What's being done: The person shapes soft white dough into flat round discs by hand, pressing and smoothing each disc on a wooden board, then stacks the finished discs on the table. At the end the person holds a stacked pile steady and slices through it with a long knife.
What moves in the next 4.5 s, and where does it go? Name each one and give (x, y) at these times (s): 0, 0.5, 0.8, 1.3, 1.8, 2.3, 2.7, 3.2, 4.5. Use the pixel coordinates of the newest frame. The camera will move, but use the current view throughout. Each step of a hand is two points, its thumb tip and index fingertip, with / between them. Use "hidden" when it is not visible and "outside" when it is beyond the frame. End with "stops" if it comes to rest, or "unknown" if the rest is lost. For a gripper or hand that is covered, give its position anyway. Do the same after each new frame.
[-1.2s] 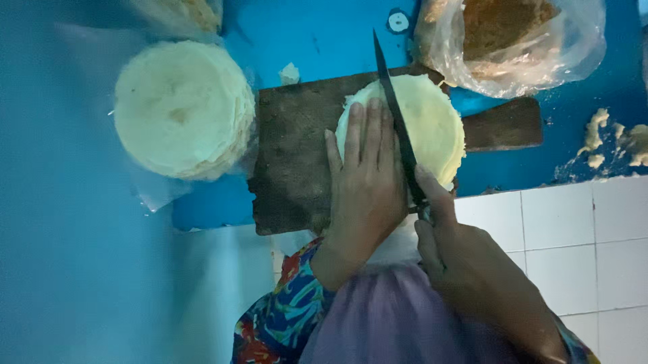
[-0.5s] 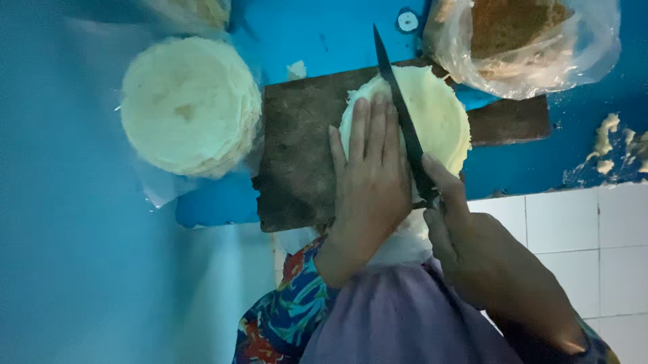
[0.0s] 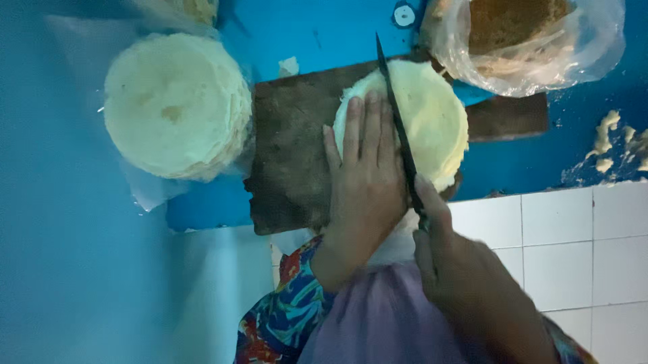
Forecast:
long dark kitchen knife: (401, 133) (404, 138) (402, 123) (396, 104) (400, 112) (400, 114) (411, 142) (402, 113) (407, 138)
left hand: (398, 154)/(386, 107) (400, 149)/(384, 101) (400, 147)/(383, 96) (398, 150)/(383, 97) (401, 145)/(386, 95) (400, 149)/(386, 97) (404, 148)/(389, 97) (400, 141)/(385, 91) (399, 132)/(381, 77)
right hand: (417, 243)/(432, 176) (416, 245)/(428, 176) (420, 236)/(432, 171) (416, 207)/(427, 139) (418, 219)/(431, 152) (416, 211)/(428, 148) (414, 241)/(429, 173) (413, 214)/(424, 149) (417, 229)/(432, 175)

